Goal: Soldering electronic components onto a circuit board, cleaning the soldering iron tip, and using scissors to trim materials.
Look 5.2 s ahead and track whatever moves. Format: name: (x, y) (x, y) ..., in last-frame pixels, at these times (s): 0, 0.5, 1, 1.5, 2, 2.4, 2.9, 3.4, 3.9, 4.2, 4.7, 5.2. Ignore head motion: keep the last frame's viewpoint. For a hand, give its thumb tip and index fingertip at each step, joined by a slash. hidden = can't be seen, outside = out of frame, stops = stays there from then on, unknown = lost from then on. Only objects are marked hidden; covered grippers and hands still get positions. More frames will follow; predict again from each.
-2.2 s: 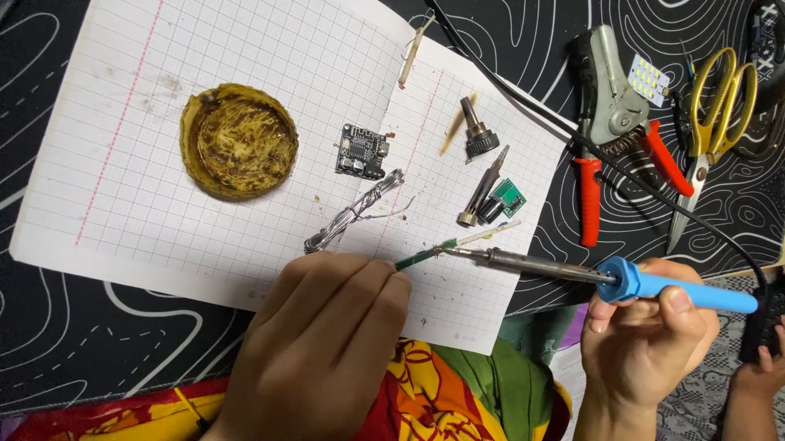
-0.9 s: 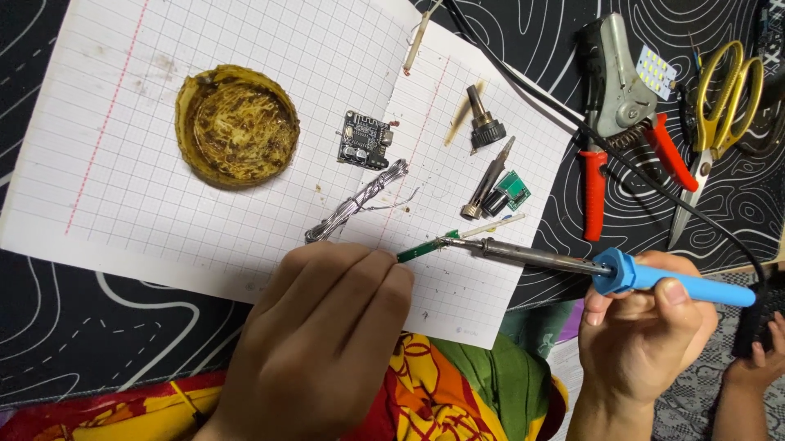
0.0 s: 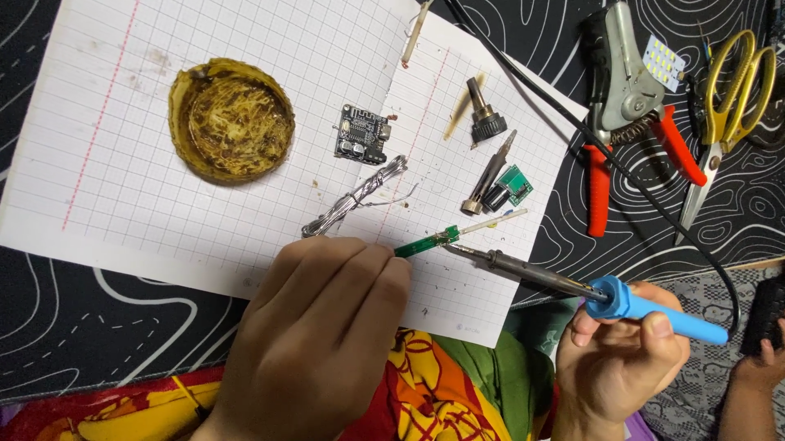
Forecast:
blue-handled soldering iron: (600, 295) (591, 288) (588, 284) (596, 280) (586, 270) (589, 266) (597, 266) (599, 266) (604, 264) (600, 266) (597, 277) (594, 275)
right hand: (658, 315)/(640, 288) (652, 305)/(628, 280) (653, 303)/(623, 278) (658, 296)/(628, 276) (649, 283)/(610, 268) (652, 276)/(615, 265) (667, 273)/(625, 267) (669, 274)/(629, 266) (672, 271)/(636, 259) (666, 274)/(629, 272) (657, 290)/(630, 271) (662, 290)/(625, 274)

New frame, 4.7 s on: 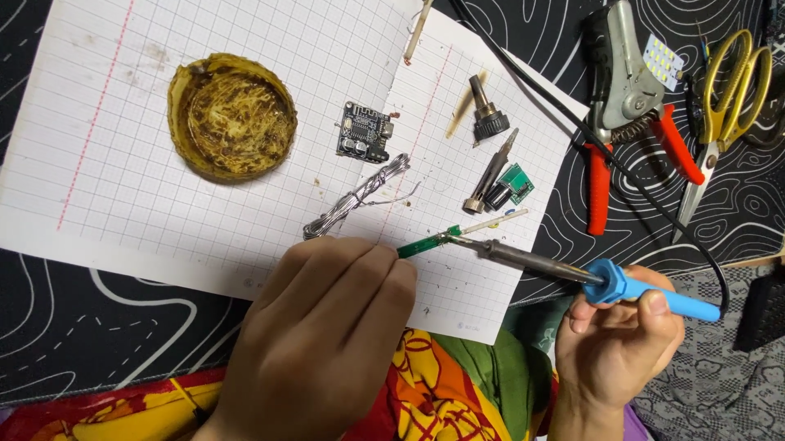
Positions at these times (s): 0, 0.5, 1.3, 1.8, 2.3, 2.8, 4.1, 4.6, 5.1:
blue-handled soldering iron: (596, 281) (593, 278) (597, 279) (593, 277) (599, 278) (600, 272) (618, 250) (613, 246) (610, 243)
right hand: (657, 293)/(629, 274) (662, 293)/(625, 277) (662, 293)/(627, 275) (657, 289)/(624, 278) (663, 291)/(631, 276) (661, 286)/(628, 273) (694, 250)/(662, 242) (686, 243)/(651, 240) (682, 237)/(649, 232)

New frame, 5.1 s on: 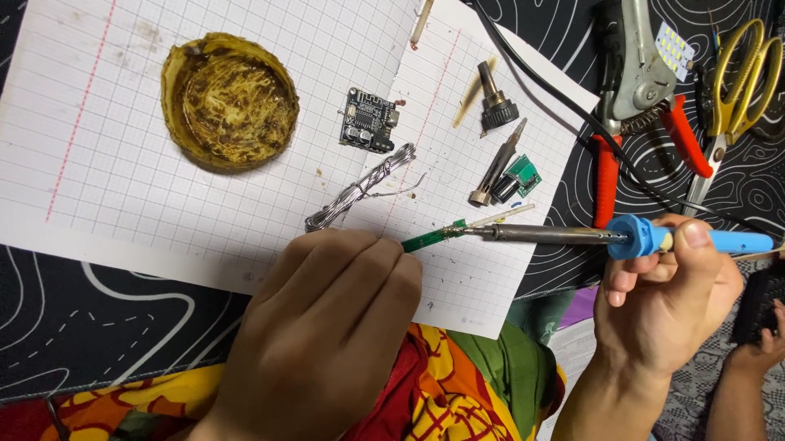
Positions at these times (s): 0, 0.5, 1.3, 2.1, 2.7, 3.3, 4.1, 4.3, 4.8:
blue-handled soldering iron: (622, 236) (620, 237) (615, 239) (676, 183) outside outside outside (502, 28) (504, 120)
round yellow-brown flux container: (229, 103) (229, 103) (229, 103) (229, 103) (229, 103) (201, 99) (215, 106) (206, 103) (185, 101)
left hand: (422, 282)/(422, 270) (418, 281)/(420, 270) (419, 282)/(420, 269) (439, 287)/(446, 287) (201, 217)/outside (210, 175)/outside (250, 185)/(135, 1) (244, 187)/(106, 0) (220, 175)/outside
right hand: (699, 230)/(663, 225) (699, 230)/(663, 225) (695, 232)/(655, 231) (753, 215)/(737, 180) outside outside outside (593, 55)/outside (631, 156)/(639, 200)

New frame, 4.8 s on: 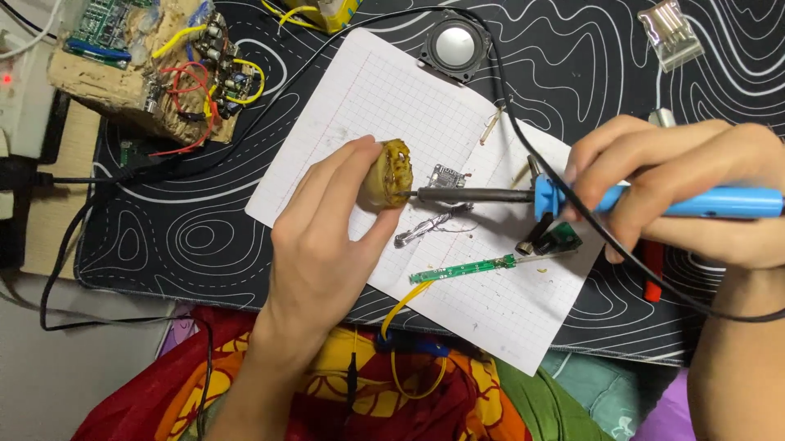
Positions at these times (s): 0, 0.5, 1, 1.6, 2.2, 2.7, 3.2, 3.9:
blue-handled soldering iron: (543, 197) (547, 160) (556, 134) (616, 120) (585, 150) (578, 152) (642, 132) (671, 119)
round yellow-brown flux container: (388, 175) (387, 173) (386, 170) (395, 187) (388, 191) (390, 194) (381, 173) (402, 178)
left hand: (391, 207)/(375, 144) (390, 205)/(384, 145) (401, 204)/(365, 141) (407, 240)/(372, 147) (400, 244)/(363, 155) (400, 248)/(364, 157) (393, 216)/(358, 137) (445, 287)/(447, 265)
right hand: (629, 227)/(632, 255) (621, 171)/(620, 138) (627, 144)/(644, 106) (742, 91)/(708, 66) (690, 134)/(680, 102) (625, 177)/(679, 97) (718, 131)/(702, 83) (732, 59)/(679, 76)

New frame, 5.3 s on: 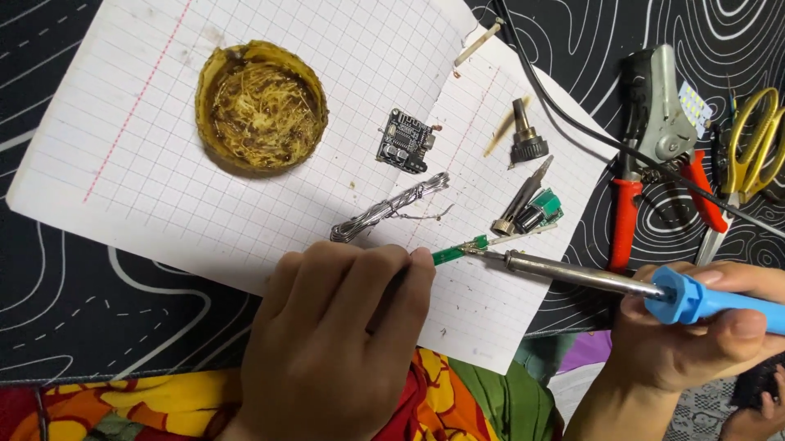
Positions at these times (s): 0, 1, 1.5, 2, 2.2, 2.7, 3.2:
blue-handled soldering iron: (665, 294) (666, 322) (657, 348) (657, 346) (655, 341) (656, 339) (657, 335)
right hand: (757, 328)/(704, 275) (751, 380)/(719, 319) (736, 394)/(710, 330) (744, 421)/(712, 331) (742, 413)/(738, 339) (748, 415)/(709, 330) (749, 401)/(714, 322)

